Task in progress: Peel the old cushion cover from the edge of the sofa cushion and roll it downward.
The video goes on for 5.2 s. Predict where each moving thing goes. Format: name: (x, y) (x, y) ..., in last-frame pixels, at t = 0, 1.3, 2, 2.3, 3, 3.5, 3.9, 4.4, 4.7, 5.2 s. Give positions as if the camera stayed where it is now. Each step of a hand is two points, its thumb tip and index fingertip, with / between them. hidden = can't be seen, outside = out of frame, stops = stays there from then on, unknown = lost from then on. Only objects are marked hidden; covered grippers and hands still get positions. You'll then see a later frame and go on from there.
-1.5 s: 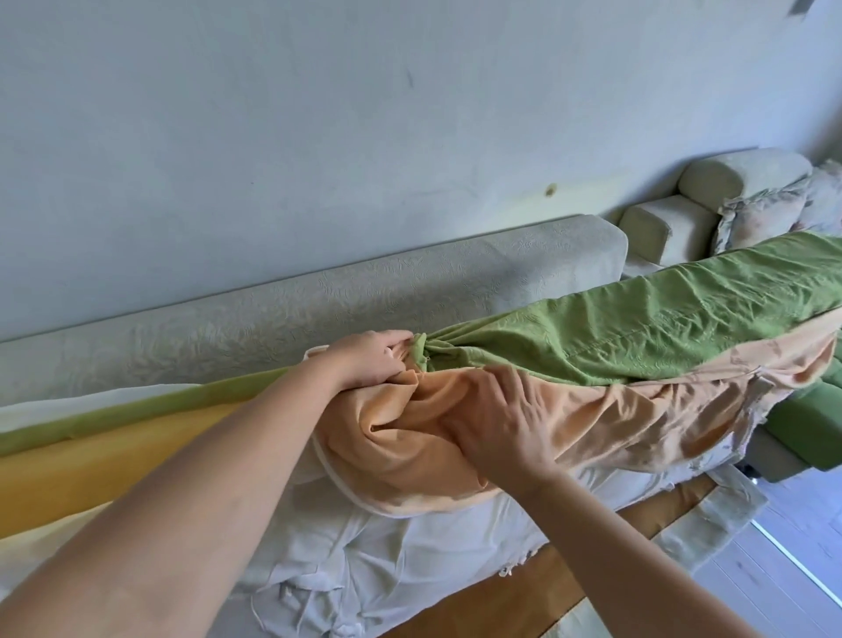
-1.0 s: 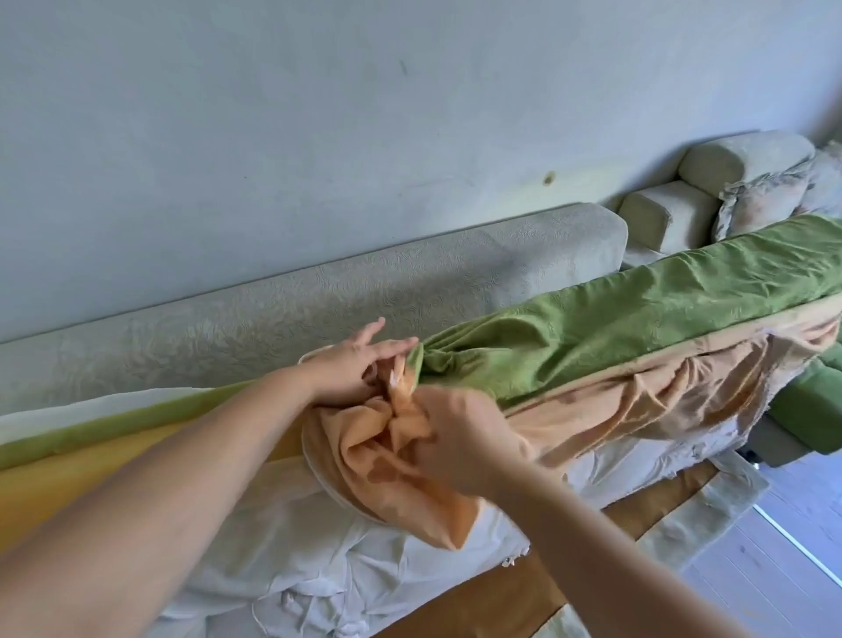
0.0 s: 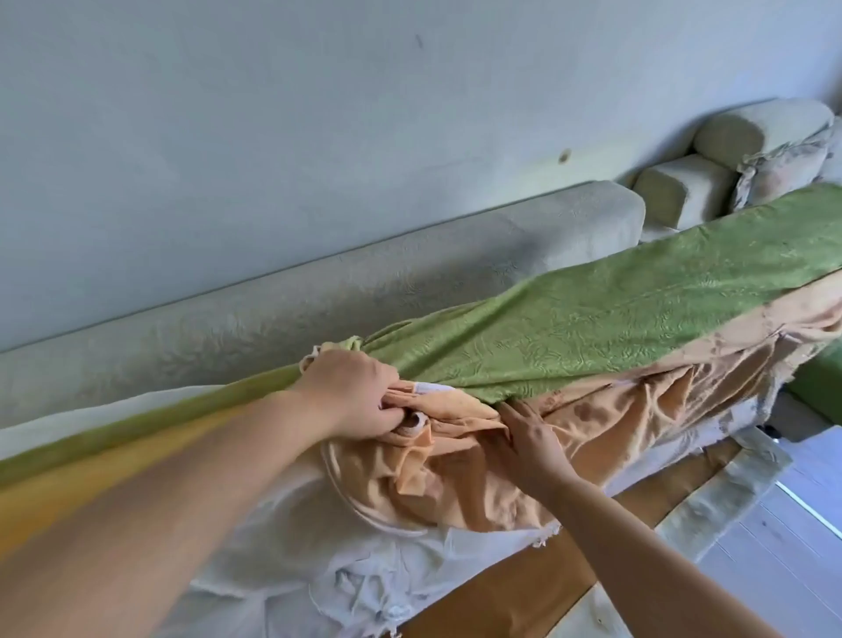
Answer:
green and peach cushion cover: (592, 368) (585, 387) (561, 407) (579, 395) (583, 402) (566, 414) (535, 405) (487, 407) (477, 438) (475, 440)
left hand: (407, 402)/(385, 393) (369, 400)/(342, 369) (326, 403)/(304, 407) (320, 401)/(319, 357) (309, 360)/(314, 344) (297, 350)/(306, 339) (264, 355)/(273, 345) (109, 424)/(104, 447) (143, 453)/(146, 458) (204, 457)/(234, 442)
right hand: (476, 425)/(491, 423) (421, 460)/(441, 440) (332, 441)/(365, 383) (380, 416)/(383, 388) (378, 447)/(394, 459) (391, 492)/(399, 495) (328, 480)/(367, 417) (325, 472)/(323, 402) (355, 503)/(360, 491) (349, 487)/(358, 475)

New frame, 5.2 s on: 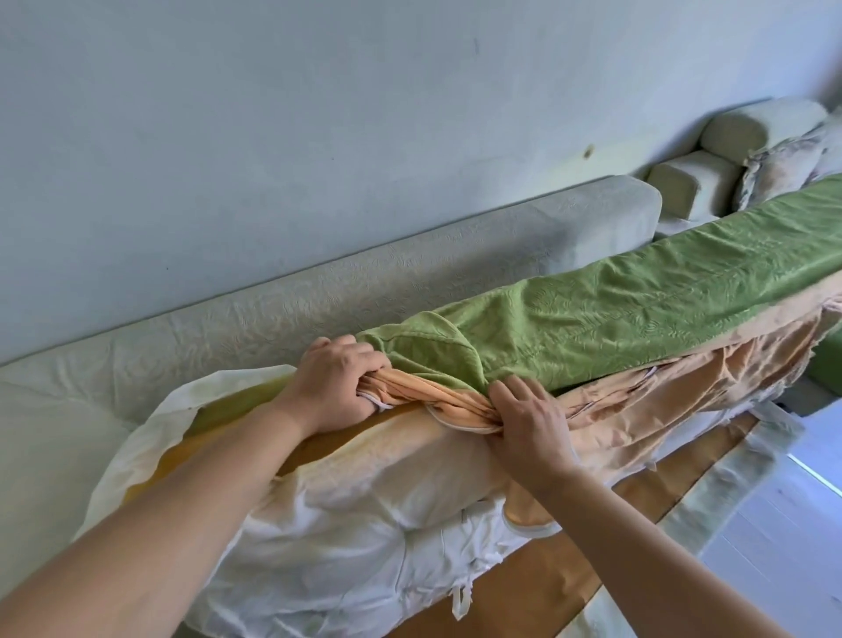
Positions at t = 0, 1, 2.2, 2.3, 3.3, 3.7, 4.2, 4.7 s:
green and peach cushion cover: (612, 368) (587, 388) (566, 417) (565, 429) (522, 389) (487, 397) (448, 390) (432, 353)
yellow foam cushion with white lining: (388, 506) (388, 506) (388, 506) (388, 506) (388, 506) (388, 506) (266, 558) (250, 551)
left hand: (375, 393)/(382, 387) (369, 436)/(382, 428) (354, 451)/(367, 431) (352, 447)/(372, 413) (273, 384)/(279, 392) (273, 419)/(263, 388) (195, 440)/(218, 426) (184, 496)/(181, 441)
right hand: (492, 419)/(495, 410) (447, 493)/(460, 480) (380, 462)/(394, 431) (390, 476)/(404, 457) (308, 406)/(309, 366) (294, 394)/(300, 402) (285, 374)/(288, 386) (253, 379)/(263, 387)

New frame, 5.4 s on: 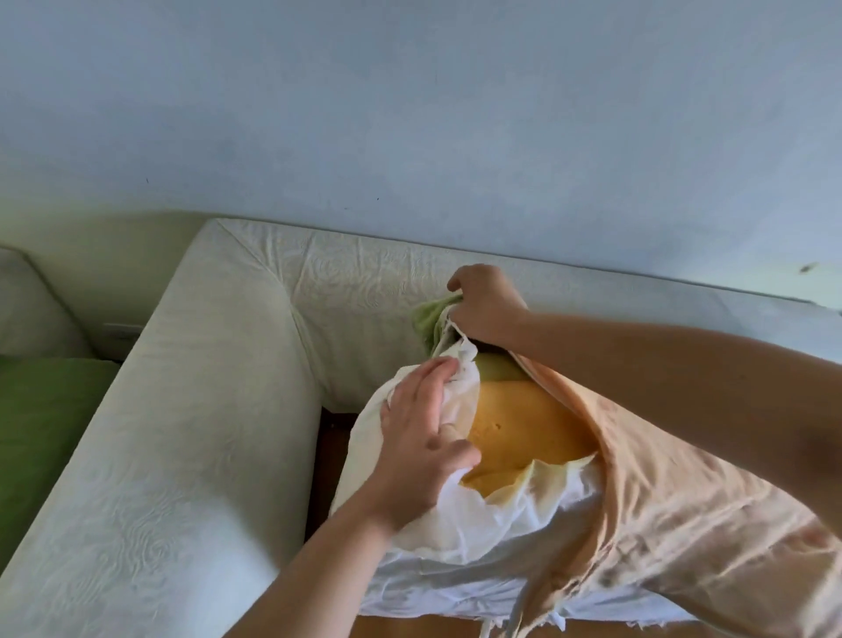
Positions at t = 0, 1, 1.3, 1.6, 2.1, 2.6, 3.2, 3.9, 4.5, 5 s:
green and peach cushion cover: (664, 487) (634, 477) (643, 473) (587, 467) (624, 413) (655, 412) (658, 434) (664, 483) (665, 486) (639, 503)
yellow foam cushion with white lining: (493, 506) (466, 477) (486, 504) (472, 496) (441, 497) (470, 509) (449, 514) (419, 519) stops
left hand: (482, 454)/(473, 360) (423, 385)/(403, 340) (480, 423)/(436, 361) (481, 391)/(461, 358) (467, 397)/(462, 358) (466, 385)/(454, 349) (495, 413)/(492, 365) (459, 478)/(465, 442) (373, 384)/(394, 403) (401, 405)/(444, 410)
right hand: (470, 305)/(458, 293) (443, 312)/(430, 308) (450, 308)/(426, 292) (441, 360)/(416, 338) (449, 351)/(471, 360) (489, 367)/(495, 347) (488, 367)/(507, 394) (470, 476)/(490, 438) (507, 472)/(504, 454) (478, 510)/(487, 496)

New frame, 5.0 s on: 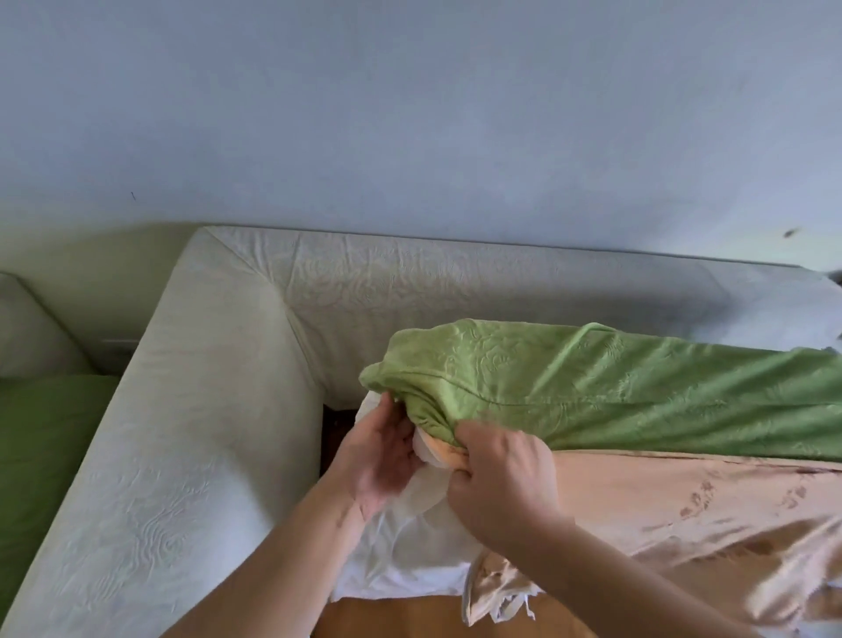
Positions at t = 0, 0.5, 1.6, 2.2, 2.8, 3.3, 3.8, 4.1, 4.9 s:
green and peach cushion cover: (618, 460) (594, 376) (620, 412) (644, 465) (617, 444) (570, 448) (574, 459) (578, 459) (574, 421)
left hand: (392, 391)/(435, 393) (411, 312)/(418, 322) (389, 332)/(430, 361) (375, 400)/(371, 406) (382, 394)/(402, 402) (368, 396)/(353, 415) (351, 503)/(347, 512) (348, 480)/(358, 498) (350, 487)/(374, 483)
right hand: (469, 480)/(475, 464) (459, 450)/(476, 436) (482, 411)/(476, 420) (497, 459)/(489, 462) (501, 452)/(488, 457) (404, 496)/(396, 491) (431, 528)/(417, 529) (439, 546)/(426, 550) (393, 400)/(405, 324)

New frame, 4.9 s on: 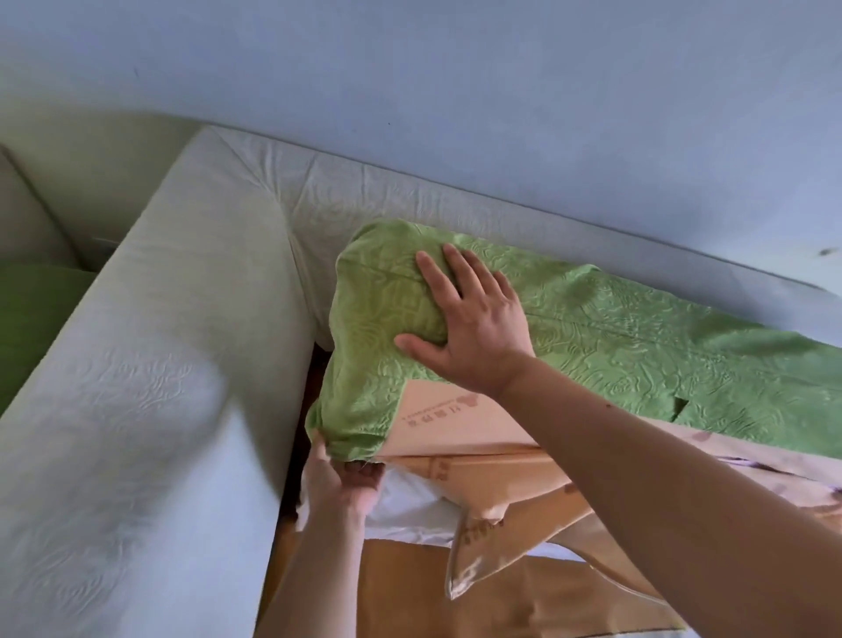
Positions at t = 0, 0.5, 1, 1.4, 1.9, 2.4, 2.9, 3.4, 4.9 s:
green and peach cushion cover: (579, 395) (585, 431) (615, 393) (595, 408) (632, 381) (660, 368) (652, 387) (664, 354) (687, 370)
left hand: (332, 421)/(358, 422) (415, 428)/(424, 436) (598, 410)/(583, 412) (554, 421)/(538, 429) (577, 421)/(576, 421) (580, 391)/(580, 387) (618, 409)/(618, 425) (593, 362)/(598, 365) (694, 421)/(693, 418)
right hand: (395, 333)/(421, 255) (501, 358)/(499, 269) (540, 339)/(539, 258) (560, 343)/(565, 268) (628, 414)/(634, 367) (635, 404)/(621, 393) (614, 446)/(604, 452) (706, 382)/(690, 379) (735, 413)/(728, 413)

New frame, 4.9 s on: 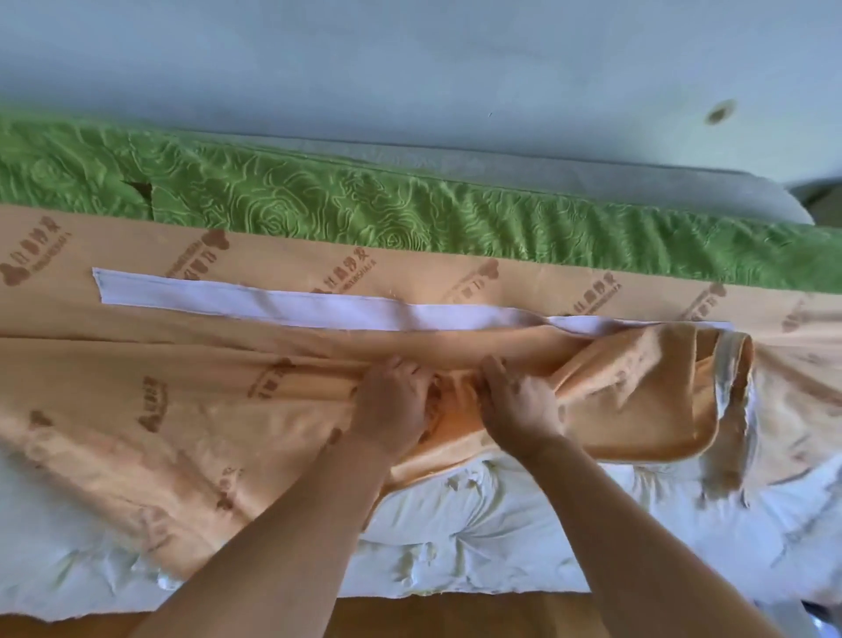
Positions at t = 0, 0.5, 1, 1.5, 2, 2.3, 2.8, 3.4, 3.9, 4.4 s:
green and peach cushion cover: (408, 329) (414, 348) (439, 342) (583, 348) (578, 370) (589, 363) (576, 373) (599, 378) (616, 390) (592, 416)
yellow foam cushion with white lining: (447, 539) (447, 539) (447, 539) (447, 539) (447, 539) (447, 539) (447, 539) (447, 539) (447, 539) (557, 531)
left hand: (422, 409)/(420, 405) (419, 436)/(411, 433) (525, 414)/(510, 405) (705, 389)/(670, 383) (693, 491)/(662, 476) (633, 422)/(635, 382) (639, 442)/(639, 433) (670, 482)/(646, 425) (667, 562)/(638, 558) (483, 576)/(496, 543)
right hand: (490, 386)/(485, 386) (507, 449)/(509, 442) (642, 417)/(632, 368) (755, 355)/(724, 344) (735, 502)/(709, 460) (721, 423)/(707, 380) (707, 427)/(673, 407) (751, 492)/(724, 444) (738, 581)/(737, 567) (699, 561)/(650, 567)

